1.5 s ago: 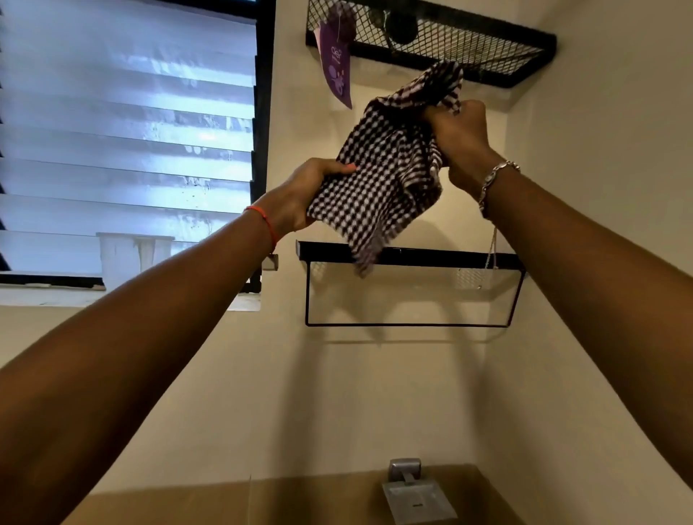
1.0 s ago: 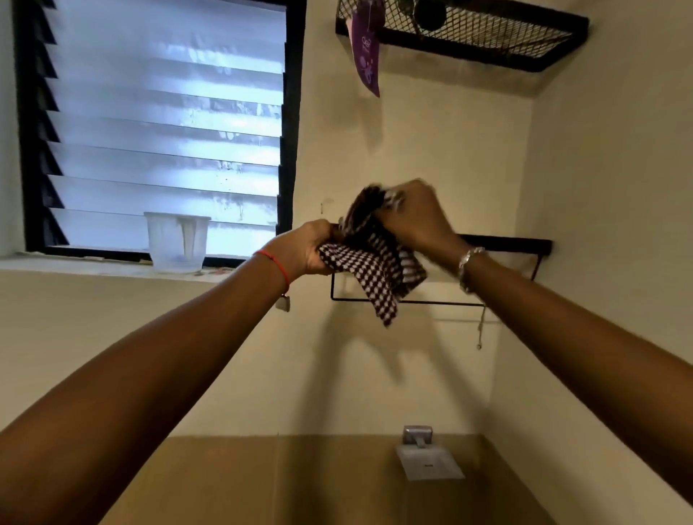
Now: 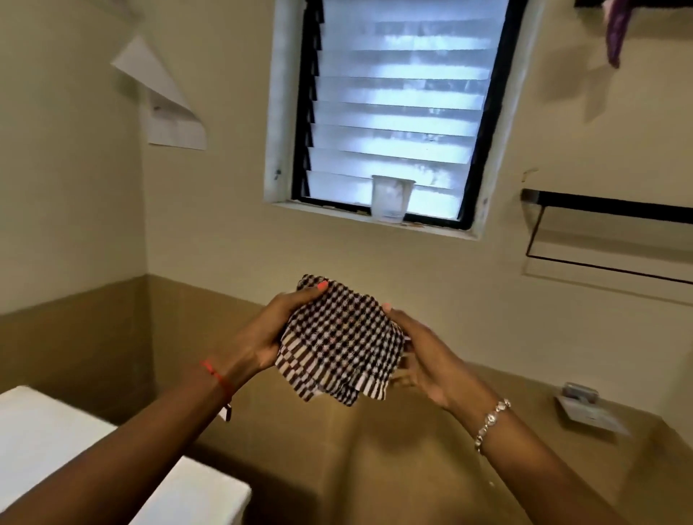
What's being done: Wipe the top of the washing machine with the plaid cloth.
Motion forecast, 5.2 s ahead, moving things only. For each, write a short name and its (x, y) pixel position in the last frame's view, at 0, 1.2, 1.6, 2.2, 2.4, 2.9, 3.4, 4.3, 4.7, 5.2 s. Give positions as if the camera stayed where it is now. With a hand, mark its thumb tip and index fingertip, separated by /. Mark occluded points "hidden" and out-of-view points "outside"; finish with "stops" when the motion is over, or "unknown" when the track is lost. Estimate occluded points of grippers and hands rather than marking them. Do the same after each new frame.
black and white plaid cloth: (340, 339) outside outside outside outside outside outside outside outside outside
left hand: (328, 293)/(342, 301) outside outside outside outside outside outside outside outside outside
right hand: (381, 309)/(372, 324) outside outside outside outside outside outside outside outside outside

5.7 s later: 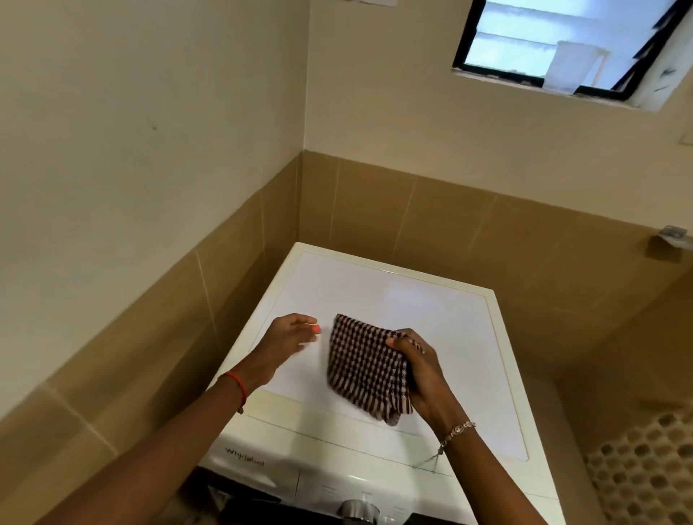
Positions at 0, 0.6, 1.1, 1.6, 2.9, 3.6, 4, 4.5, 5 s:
black and white plaid cloth: (369, 366) (293, 396) (256, 401) (305, 363) (334, 295) (312, 260) (362, 279) (326, 297) (341, 330)
left hand: (318, 326)/(319, 322) (222, 359)/(226, 351) (217, 361)/(212, 346) (267, 380)/(244, 362) (301, 304)/(279, 290) (302, 313)/(277, 303) (300, 310)/(277, 298) (298, 305)/(281, 281) (300, 311)/(288, 287)
right hand: (382, 342)/(389, 347) (277, 397)/(285, 369) (214, 396)/(228, 379) (278, 352)/(285, 332) (314, 283)/(316, 273) (290, 252)/(292, 243) (344, 266)/(357, 259) (302, 289)/(308, 276) (316, 320)/(324, 303)

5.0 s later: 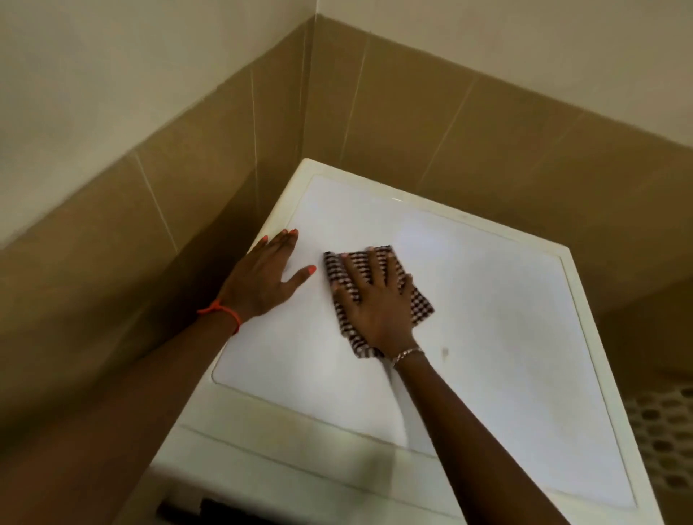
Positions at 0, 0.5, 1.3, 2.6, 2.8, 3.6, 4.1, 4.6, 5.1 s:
black and white plaid cloth: (374, 298) (372, 405) (443, 421) (428, 290) (491, 317) (463, 273) (446, 219) (543, 254) (516, 257)
left hand: (315, 268)/(294, 227) (315, 279)/(297, 242) (386, 300)/(358, 256) (391, 305)/(354, 275) (391, 304)/(355, 277) (424, 256)/(387, 236) (430, 259)/(401, 221) (429, 263)/(401, 219) (496, 270)/(456, 250)
right hand: (339, 284)/(348, 255) (323, 394)/(340, 344) (405, 404)/(413, 355) (397, 283)/(392, 256) (462, 301)/(463, 274) (440, 259)/(436, 236) (421, 206)/(422, 188) (517, 234)/(528, 222) (493, 239)/(499, 223)

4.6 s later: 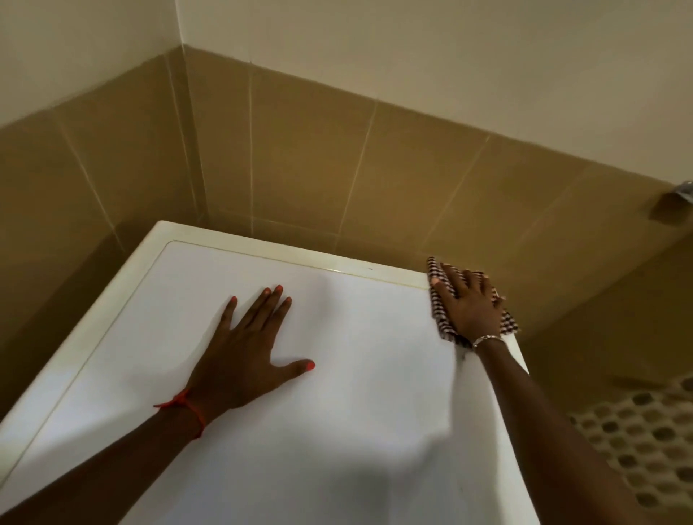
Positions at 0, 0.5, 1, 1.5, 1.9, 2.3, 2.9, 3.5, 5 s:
black and white plaid cloth: (468, 303) (436, 315) (464, 439) outside outside outside outside outside outside
left hand: (312, 360)/(286, 291) (403, 354)/(363, 318) (412, 376)/(385, 316) (407, 386)/(384, 323) (412, 391)/(383, 326) (408, 409)/(381, 346) outside/(349, 481) outside outside
right hand: (436, 283)/(447, 265) (406, 298)/(413, 274) (427, 412)/(443, 369) (461, 524)/(462, 448) outside/(439, 461) outside outside outside outside

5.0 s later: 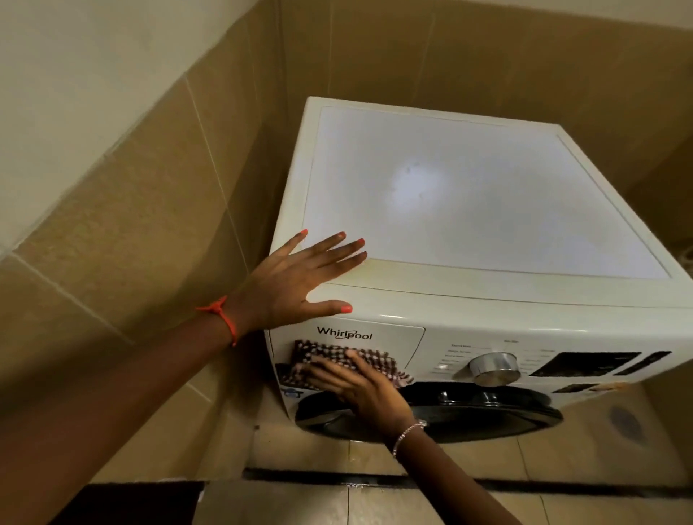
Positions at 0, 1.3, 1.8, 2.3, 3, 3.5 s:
black and white plaid cloth: (346, 366) (422, 350) (465, 328) (463, 318) (549, 369) (643, 369)
left hand: (351, 307)/(366, 250) (350, 316)/(375, 271) (352, 311)/(376, 271) (351, 310)/(375, 272) (539, 314)/(556, 276) (555, 320)/(582, 294)
right hand: (347, 398)/(307, 366) (384, 344)/(427, 325) (449, 311)/(493, 294) (442, 293)/(491, 284) (582, 362)/(600, 374) (681, 361)/(677, 373)

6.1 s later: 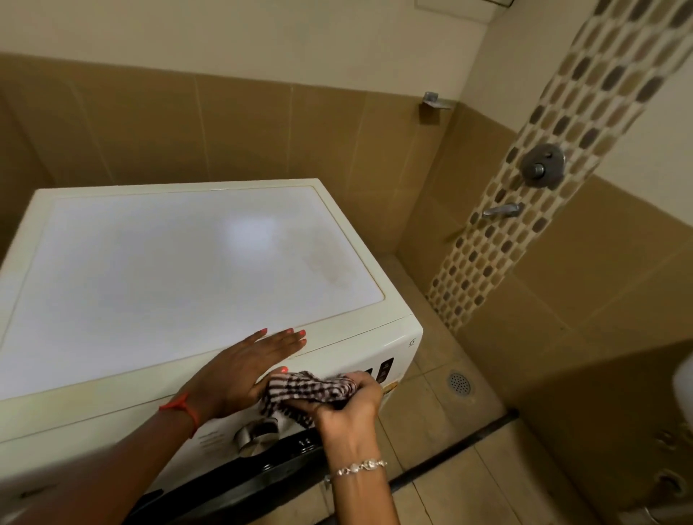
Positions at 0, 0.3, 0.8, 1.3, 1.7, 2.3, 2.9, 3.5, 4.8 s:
black and white plaid cloth: (307, 393) (347, 346) (310, 202) (181, 110) (191, 96) (153, 77) (163, 120) (196, 108) (483, 114)
left hand: (287, 365)/(306, 340) (248, 324)/(255, 301) (290, 116)/(331, 180) outside/(216, 55) (147, 14)/(156, 36) outside/(186, 20) (148, 29)/(180, 46) (161, 27)/(162, 33) (476, 85)/(476, 93)
right hand: (334, 379)/(338, 369) (369, 342)/(346, 321) (260, 196)/(246, 159) (197, 54)/(219, 65) (193, 28)/(196, 43) outside/(144, 20) (154, 41)/(146, 47) (217, 52)/(191, 41) (508, 97)/(482, 100)

